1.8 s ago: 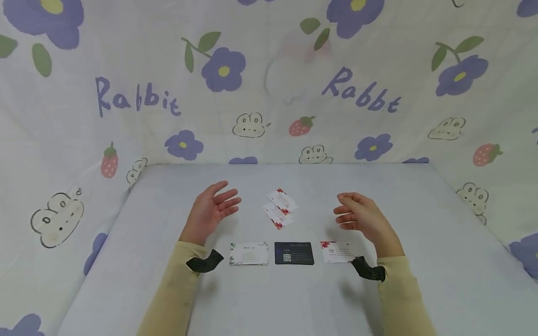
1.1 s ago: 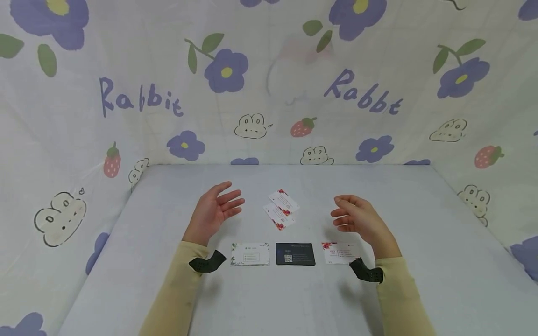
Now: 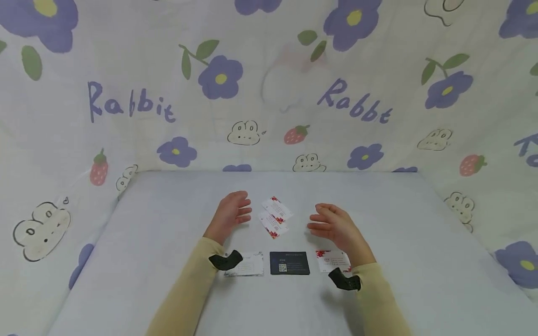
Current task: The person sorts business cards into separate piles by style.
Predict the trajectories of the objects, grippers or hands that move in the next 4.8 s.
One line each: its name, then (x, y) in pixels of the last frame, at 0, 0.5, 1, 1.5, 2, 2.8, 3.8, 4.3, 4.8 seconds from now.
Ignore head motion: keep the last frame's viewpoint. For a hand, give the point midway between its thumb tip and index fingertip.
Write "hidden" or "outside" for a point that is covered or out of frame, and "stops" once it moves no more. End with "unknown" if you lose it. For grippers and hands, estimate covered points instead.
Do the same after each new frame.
white business card with red flowers: (277, 209) (277, 209) (280, 211) (283, 212) (281, 215) (283, 211) (283, 220) stops
left hand: (253, 190) (273, 186) (280, 189) (276, 191) (277, 194) (273, 198) (272, 210) stops
right hand: (316, 202) (309, 204) (311, 204) (309, 202) (299, 208) (295, 210) (303, 205) stops

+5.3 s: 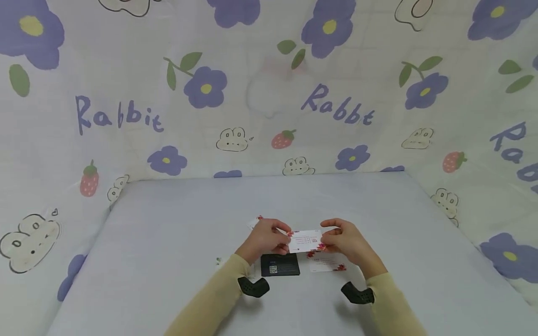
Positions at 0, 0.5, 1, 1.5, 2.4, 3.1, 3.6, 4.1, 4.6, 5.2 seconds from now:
white business card with red flowers: (305, 241) (337, 259) (340, 262) (312, 261) stops
left hand: (293, 230) (315, 243) (313, 245) (309, 226) (236, 196) (238, 197) (239, 197) (258, 210) (259, 209) (250, 206)
right hand: (320, 227) (339, 241) (338, 243) (335, 233) (301, 199) (300, 201) (299, 201) (286, 208) stops

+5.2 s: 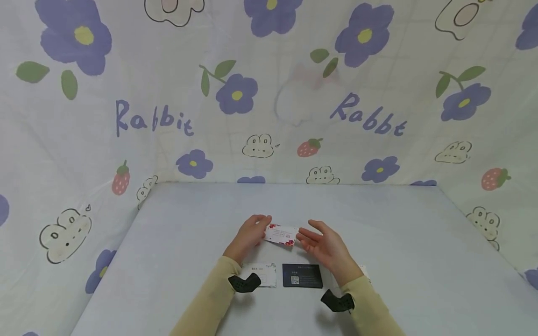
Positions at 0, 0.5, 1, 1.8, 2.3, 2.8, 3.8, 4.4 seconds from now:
white business card with red flowers: (281, 234) (281, 235) (286, 235) (289, 237) (290, 237) (293, 239) (357, 272) (357, 275)
left hand: (272, 212) (269, 212) (270, 212) (278, 221) (278, 221) (281, 223) (341, 254) (341, 257)
right hand: (313, 216) (309, 215) (310, 216) (309, 219) (309, 220) (312, 221) (368, 249) (367, 248)

